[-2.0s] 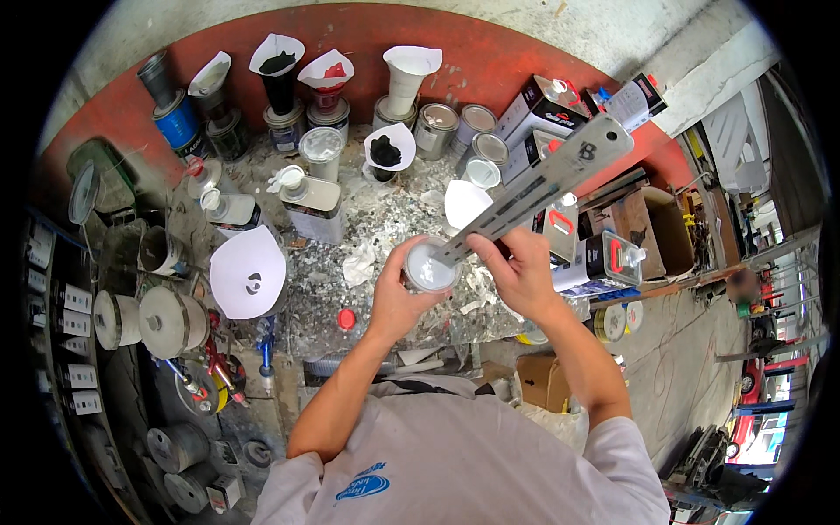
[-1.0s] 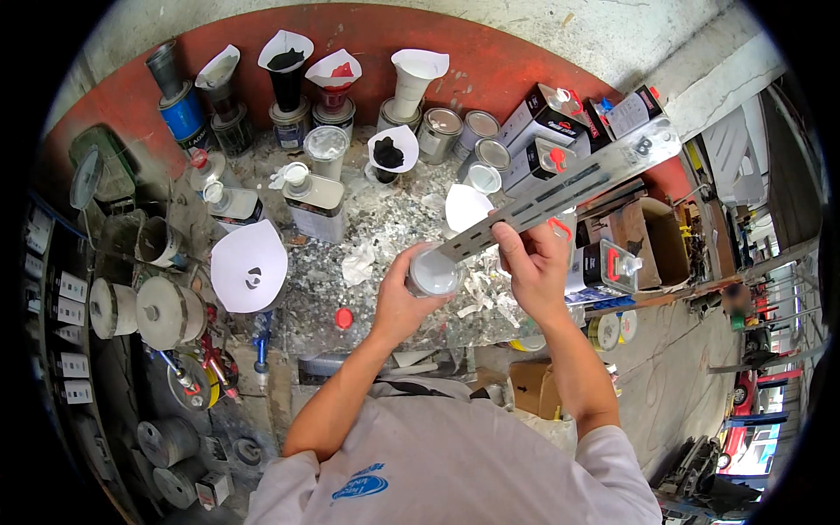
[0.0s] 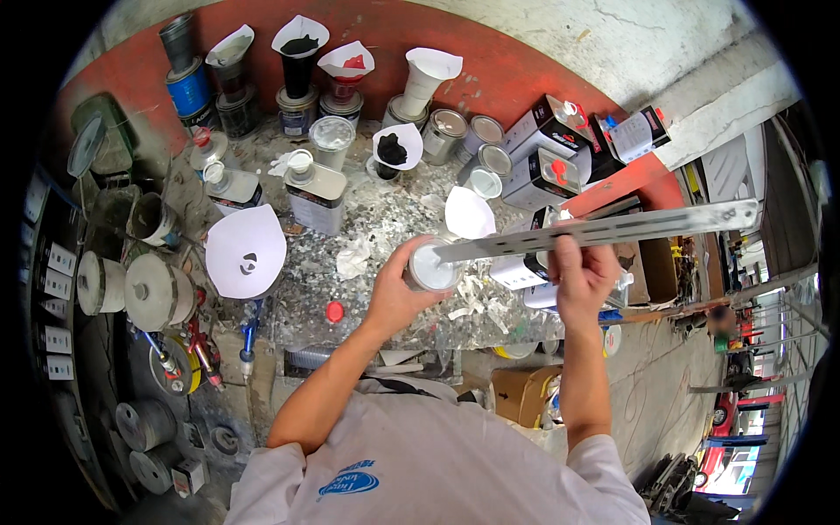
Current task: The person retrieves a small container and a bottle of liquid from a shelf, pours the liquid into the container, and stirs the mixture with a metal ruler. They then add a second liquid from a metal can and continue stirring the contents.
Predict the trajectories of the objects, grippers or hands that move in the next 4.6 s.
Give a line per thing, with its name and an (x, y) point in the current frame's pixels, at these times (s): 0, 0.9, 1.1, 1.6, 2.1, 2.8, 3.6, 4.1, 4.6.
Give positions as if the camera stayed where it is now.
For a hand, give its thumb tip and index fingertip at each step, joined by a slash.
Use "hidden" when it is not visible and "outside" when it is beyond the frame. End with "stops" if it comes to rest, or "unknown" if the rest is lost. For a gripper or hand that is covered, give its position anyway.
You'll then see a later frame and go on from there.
slotted metal ruler: (593, 232) (559, 208) (556, 218) (560, 212) (569, 203) (558, 208) (544, 219) (552, 209) (564, 205)
right hand: (556, 239)/(551, 228) (492, 242)/(490, 226) (485, 253)/(483, 238) (493, 243)/(490, 229) (503, 233)/(503, 223) (492, 240)/(491, 228) (481, 248)/(481, 242) (486, 242)/(491, 237) (493, 236)/(499, 239)

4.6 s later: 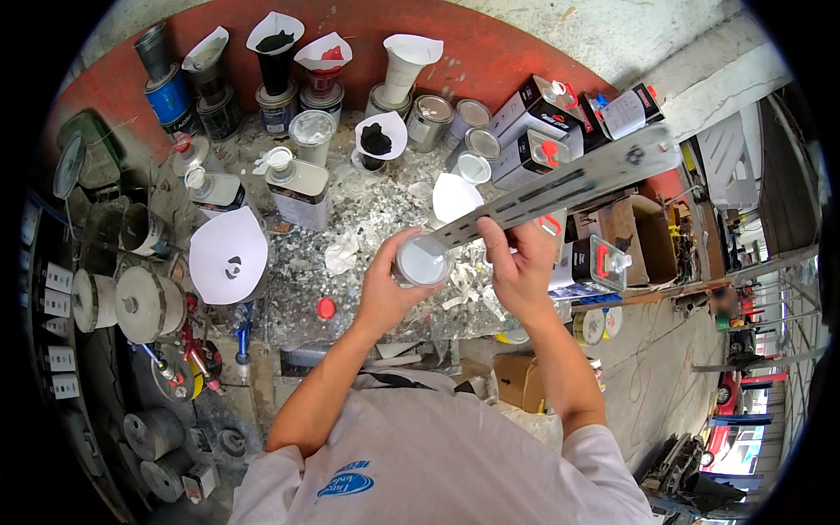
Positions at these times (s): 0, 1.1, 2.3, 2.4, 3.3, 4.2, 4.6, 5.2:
clear plastic mixing cup: (423, 260) (444, 274) (451, 282) (450, 278) (420, 287) (453, 284) stops
slotted metal ruler: (554, 188) (566, 213) (464, 147) (462, 140) (412, 147) (484, 166) (493, 172) (499, 179)
large uncapped metal can with red handle: (592, 266) (592, 266) (584, 267) (581, 264) (591, 265) (558, 319) (543, 313) (539, 307)
left hand: (438, 288)/(416, 231) (461, 303)/(446, 242) (465, 312)/(445, 243) (465, 309)/(442, 240) (443, 315)/(412, 249) (469, 308)/(445, 256) (469, 307)/(445, 260) (471, 310)/(449, 264)
right hand: (480, 224)/(486, 226) (498, 260)/(500, 250) (594, 283)/(601, 257) (598, 277)/(596, 253) (575, 272)/(618, 280) (561, 362)/(604, 293) (559, 358)/(589, 280) (561, 353)/(584, 271)

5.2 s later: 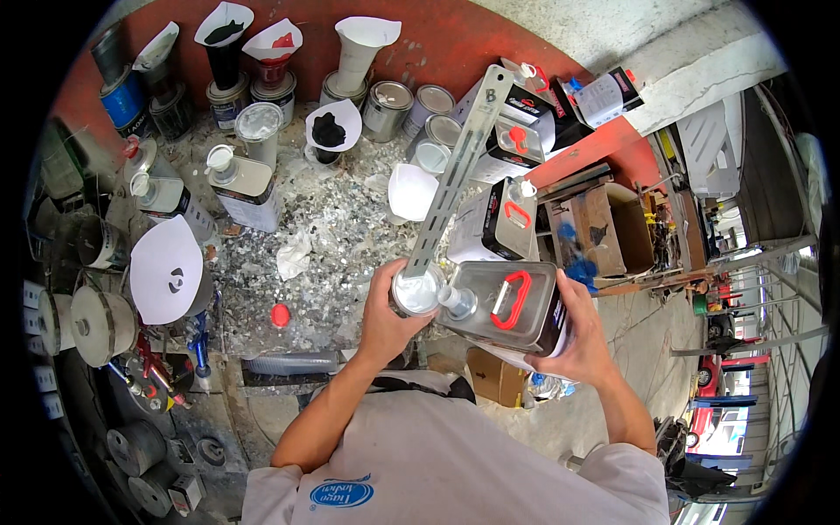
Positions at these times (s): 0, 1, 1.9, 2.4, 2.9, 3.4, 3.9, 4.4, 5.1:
clear plastic mixing cup: (416, 290) (416, 287) (363, 280) (350, 290) (371, 287) (375, 284) (375, 275) (374, 270) (372, 259)
slotted metal ruler: (459, 168) (456, 165) (345, 135) (323, 141) (382, 143) (445, 144) (473, 152) (522, 160) (496, 154)
large uncapped metal can with red handle: (505, 312) (505, 310) (565, 308) (560, 264) (569, 268) stops
left hand: (433, 312)/(406, 264) (431, 310)/(404, 258) (389, 305)/(348, 248) (379, 316)/(333, 258) (390, 316)/(357, 255) (388, 317)/(369, 251) (391, 310)/(368, 241) (393, 300)/(365, 239) (391, 289)/(360, 231)
right hand: (533, 359)/(557, 269) (536, 356)/(557, 267) (569, 321)/(616, 308) (555, 276)/(599, 285) (592, 269)/(610, 261) (409, 228)/(410, 215) (419, 243)/(425, 230) (427, 240)/(436, 232) (415, 243)/(406, 220)

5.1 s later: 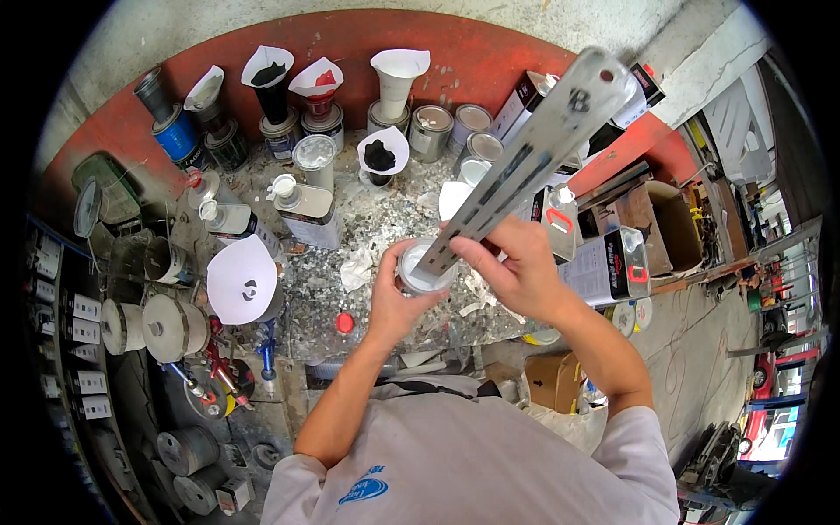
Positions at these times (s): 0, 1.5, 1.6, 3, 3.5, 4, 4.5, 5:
slotted metal ruler: (520, 168) (516, 177) (517, 175) (527, 176) (557, 149) (532, 164) (523, 173) (550, 147)
right hand: (459, 249)/(451, 230) (454, 244)/(454, 231) (453, 244)/(453, 232) (461, 240)/(456, 222) (477, 215)/(467, 193) (463, 232)/(452, 213) (456, 239)/(450, 223) (480, 207)/(472, 185)

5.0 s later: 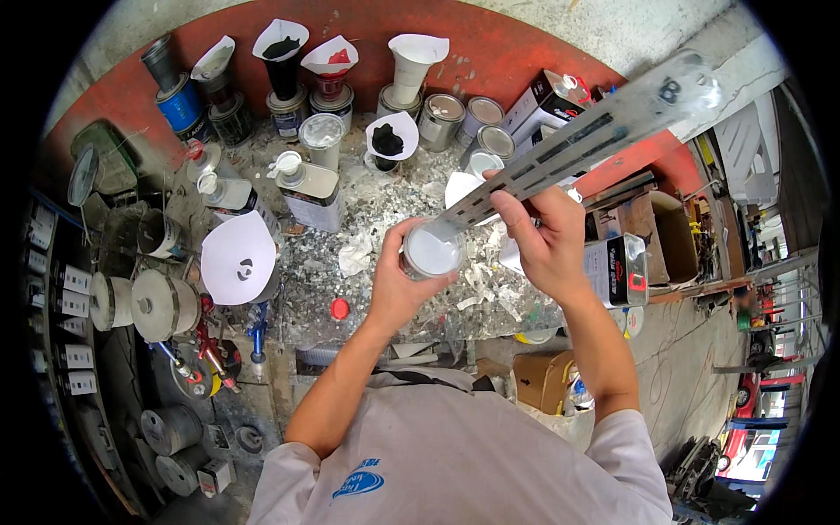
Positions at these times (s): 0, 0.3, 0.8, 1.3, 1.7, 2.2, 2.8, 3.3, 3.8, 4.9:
slotted metal ruler: (574, 147) (546, 177) (577, 150) (549, 169) (553, 157) (572, 158) (544, 167) (542, 168) (571, 153) (563, 208)
right hand: (497, 200)/(490, 177) (470, 235)/(462, 214) (490, 203)/(481, 179) (468, 235)/(463, 216) (486, 210)/(489, 201) (490, 213)/(488, 197) (465, 235)/(465, 224) (473, 225)/(474, 214) (490, 207)/(487, 190) (463, 250)/(464, 226)

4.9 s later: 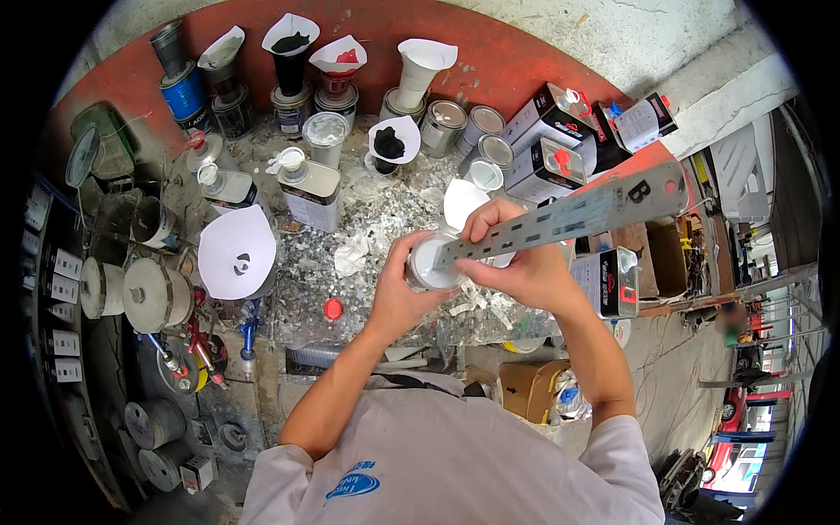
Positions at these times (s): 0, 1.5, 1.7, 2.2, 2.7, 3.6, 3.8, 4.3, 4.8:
clear plastic mixing cup: (434, 262) (425, 253) (422, 249) (418, 247) (423, 252) (416, 248) (419, 249) (425, 248) (427, 248)
slotted metal ruler: (564, 219) (549, 175) (553, 190) (543, 185) (560, 167) (541, 186) (570, 183) (569, 195) (572, 187)
left hand: (453, 293)/(430, 236) (446, 282)/(420, 228) (444, 279)/(417, 225) (439, 276)/(410, 220) (440, 281)/(415, 227) (438, 277)/(410, 222) (439, 278)/(410, 223) (442, 279)/(419, 221) (445, 279)/(420, 223)
right hand: (465, 255)/(467, 231) (475, 238)/(479, 234) (469, 246)/(464, 227) (463, 245)/(456, 216) (474, 225)/(470, 198) (465, 238)/(459, 217) (506, 215)/(503, 203) (487, 225)/(486, 216) (484, 230)/(486, 222)

